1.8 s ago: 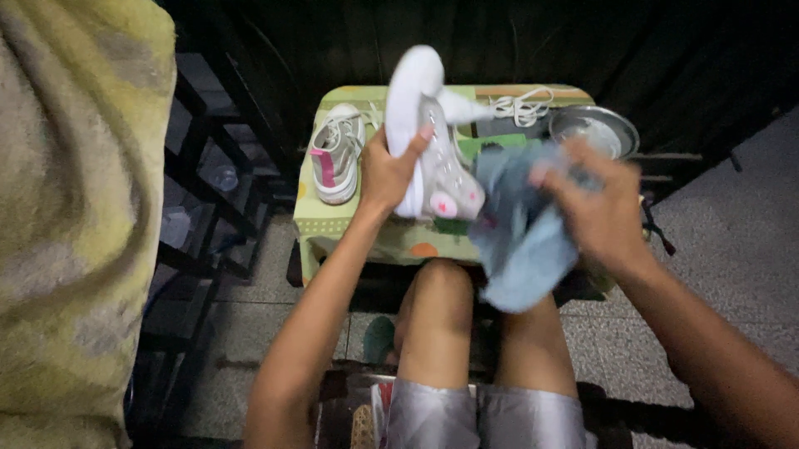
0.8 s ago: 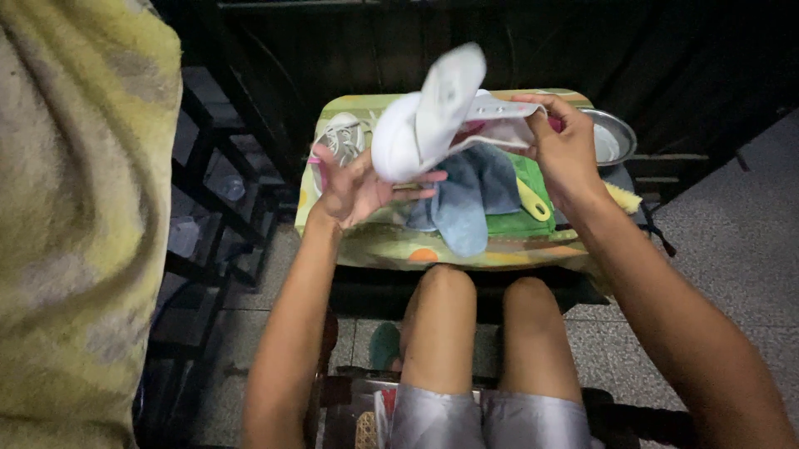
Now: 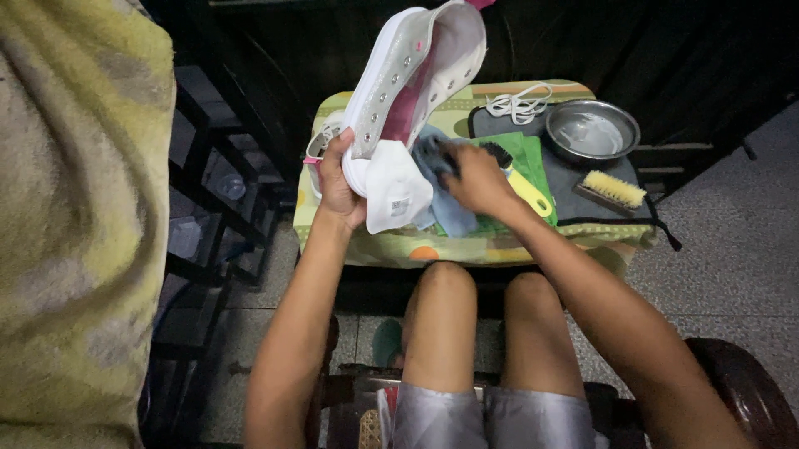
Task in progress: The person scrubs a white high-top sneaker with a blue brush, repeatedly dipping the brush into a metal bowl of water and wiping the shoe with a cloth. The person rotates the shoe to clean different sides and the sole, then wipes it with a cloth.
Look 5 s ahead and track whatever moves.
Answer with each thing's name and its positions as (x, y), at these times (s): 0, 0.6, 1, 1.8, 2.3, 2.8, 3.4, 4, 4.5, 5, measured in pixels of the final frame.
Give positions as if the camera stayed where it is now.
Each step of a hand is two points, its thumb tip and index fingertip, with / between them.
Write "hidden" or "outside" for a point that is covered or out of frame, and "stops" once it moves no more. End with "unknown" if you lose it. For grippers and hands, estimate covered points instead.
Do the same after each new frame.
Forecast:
white unlaced high-top sneaker: (409, 102) (440, 128) (448, 159) (453, 167) (457, 170) (473, 185) (472, 185) (467, 184) (458, 182) (459, 180)
blue-grey cloth: (442, 175) (394, 153) stops
blue and yellow handled brush: (518, 180) (508, 167) (612, 115) (613, 119) (593, 139) (503, 212) (499, 216) (489, 215) (519, 189) (490, 212)
left hand: (349, 128)/(377, 123) (391, 143)/(411, 144) (404, 165)/(422, 168) (417, 180)/(424, 160) (432, 169)/(427, 145) (461, 185)/(451, 150) (456, 188)/(449, 155) (443, 181)/(441, 161) (436, 175)/(435, 159) (435, 176)/(436, 159)
right hand: (442, 177)/(443, 153) (521, 189)/(523, 161) (600, 138)/(636, 121) (623, 141)/(624, 105) (603, 164)/(602, 127) (496, 229)/(484, 198) (491, 239)/(479, 211) (488, 243)/(478, 211) (521, 213)/(517, 179) (490, 234)/(475, 202)

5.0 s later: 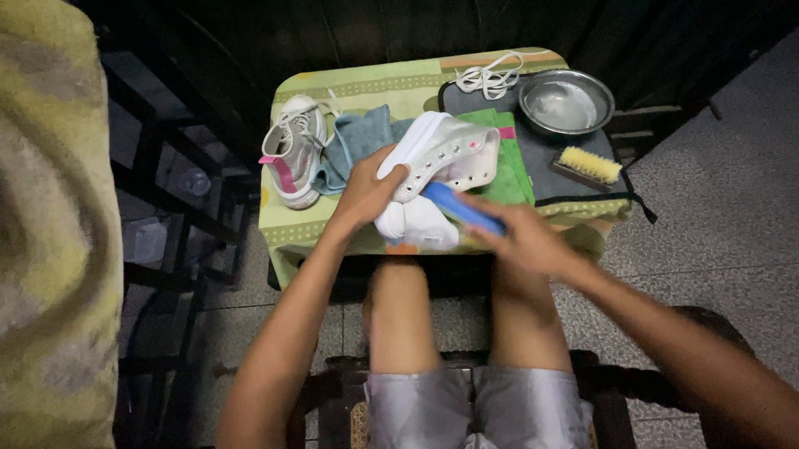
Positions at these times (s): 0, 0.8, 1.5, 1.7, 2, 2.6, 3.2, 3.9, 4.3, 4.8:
blue and yellow handled brush: (464, 210) (496, 190) (471, 203) (506, 187) (507, 185) (489, 190) (509, 182) (506, 185) (491, 197) (498, 195)
right hand: (468, 223)/(450, 190) (488, 202)/(488, 175) (468, 220)/(461, 191) (494, 190)/(495, 165) (500, 189)/(499, 167) (491, 200)/(483, 170) (501, 185)/(496, 158) (500, 194)/(497, 165) (491, 205)/(486, 184) (495, 194)/(488, 179)

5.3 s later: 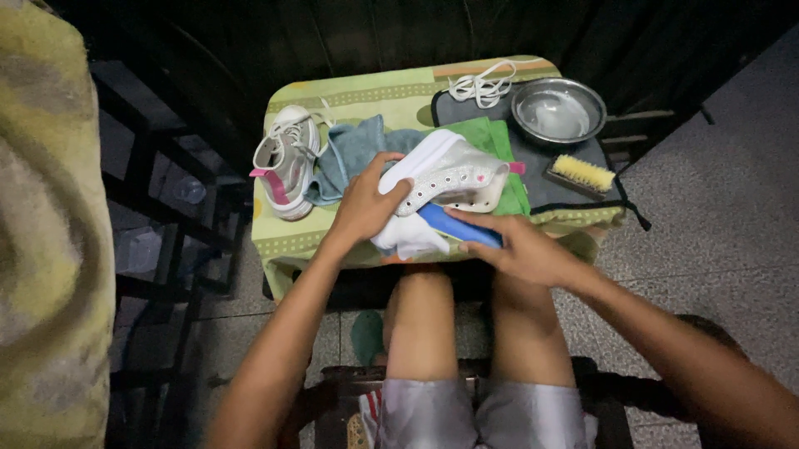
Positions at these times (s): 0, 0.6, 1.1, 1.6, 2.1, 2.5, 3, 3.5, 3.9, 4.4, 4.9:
white unlaced high-top sneaker: (437, 183) (434, 183) (429, 179) (434, 182) (434, 181) (435, 184) (434, 186) (430, 180) (379, 133) (388, 145) (368, 136)
blue-grey cloth: (356, 147) (356, 147) (356, 147) (356, 147) (356, 147) (356, 147) (356, 147) (356, 147) (356, 147) (452, 167) (433, 164)
blue and yellow handled brush: (461, 228) (484, 215) (517, 192) (479, 209) (502, 190) (474, 214) (504, 198) (529, 177) (532, 117) (483, 163) hidden
left hand: (410, 183)/(406, 158) (410, 183)/(403, 161) (396, 176)/(394, 158) (410, 181)/(404, 160) (411, 179)/(404, 158) (410, 180)/(405, 158) (411, 180)/(403, 159) (403, 174)/(398, 157) (341, 145)/(350, 147) (345, 160)/(352, 140) (315, 135)/(345, 129)
right hand: (459, 244)/(443, 207) (489, 230)/(467, 197) (516, 208)/(503, 177) (475, 224)/(467, 188) (495, 196)/(495, 169) (473, 227)/(464, 195) (506, 211)/(499, 188) (538, 191)/(522, 160) (535, 144)/(543, 105) (415, 152)/(418, 142) (445, 146)/(445, 138)

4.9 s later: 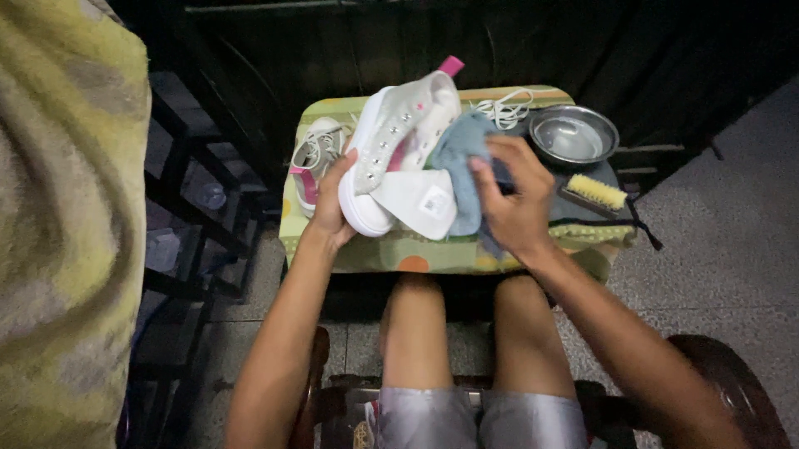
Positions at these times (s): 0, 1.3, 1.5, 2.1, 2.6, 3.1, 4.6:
white unlaced high-top sneaker: (399, 150) (434, 169) (441, 172) (440, 177) (440, 182) (447, 190) (389, 144)
blue-grey cloth: (467, 168) (493, 208) (481, 222) (473, 228) (480, 223) (474, 234) (498, 170)
left hand: (353, 144)/(378, 142) (408, 174)/(401, 133) (416, 177)/(407, 137) (417, 178)/(410, 141) (421, 181)/(412, 146) (436, 190)/(426, 152) (353, 169)/(346, 119)
right hand: (473, 159)/(473, 151) (449, 202)/(429, 182) (460, 186)/(500, 144) (456, 194)/(470, 187) (493, 194)/(478, 171) (479, 174)/(470, 166) (527, 111)/(530, 111)

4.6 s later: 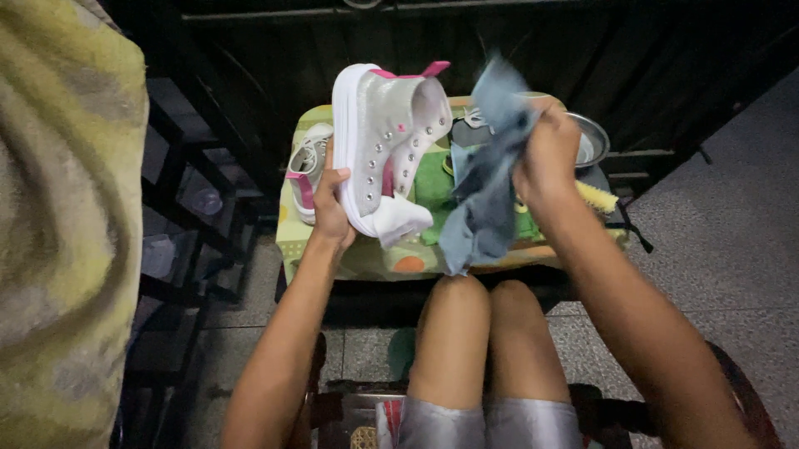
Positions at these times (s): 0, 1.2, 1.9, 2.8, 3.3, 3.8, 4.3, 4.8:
white unlaced high-top sneaker: (385, 147) (347, 159) (415, 156) (448, 191) (450, 198) (460, 201) (453, 181) (449, 178)
blue-grey cloth: (489, 172) (418, 157) stops
blue and yellow handled brush: hidden (457, 198) (506, 176) (480, 233) (542, 176) (572, 138) (582, 130) (580, 139)
left hand: (349, 172)/(342, 123) (324, 150)/(361, 140) (407, 181)/(398, 159) (416, 184)/(417, 192) (411, 184)/(411, 181) (434, 214)/(435, 193) (435, 230)/(425, 175) (437, 222)/(438, 173)
right hand: (520, 114)/(523, 114) (453, 223)/(475, 209) (474, 170)/(490, 189) (493, 234)/(470, 200) (532, 195)/(543, 175) (573, 152)/(585, 138) (580, 139)/(595, 120) (577, 154)/(591, 124)

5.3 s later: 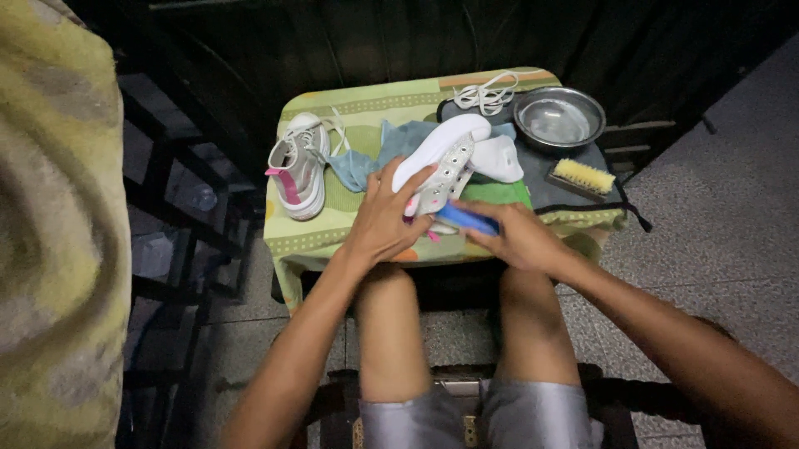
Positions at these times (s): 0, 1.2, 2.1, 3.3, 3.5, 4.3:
blue and yellow handled brush: (467, 220) (465, 226) (467, 232) (473, 236) (485, 206) (476, 230)
left hand: (428, 218)/(432, 165) (425, 225)/(434, 172) (427, 226)/(433, 172) (438, 235)/(433, 171) stops
right hand: (468, 236)/(452, 206) (459, 232)/(447, 208) (462, 244)/(448, 215) (465, 248)/(447, 217) (481, 220)/(471, 187) (469, 231)/(453, 206)

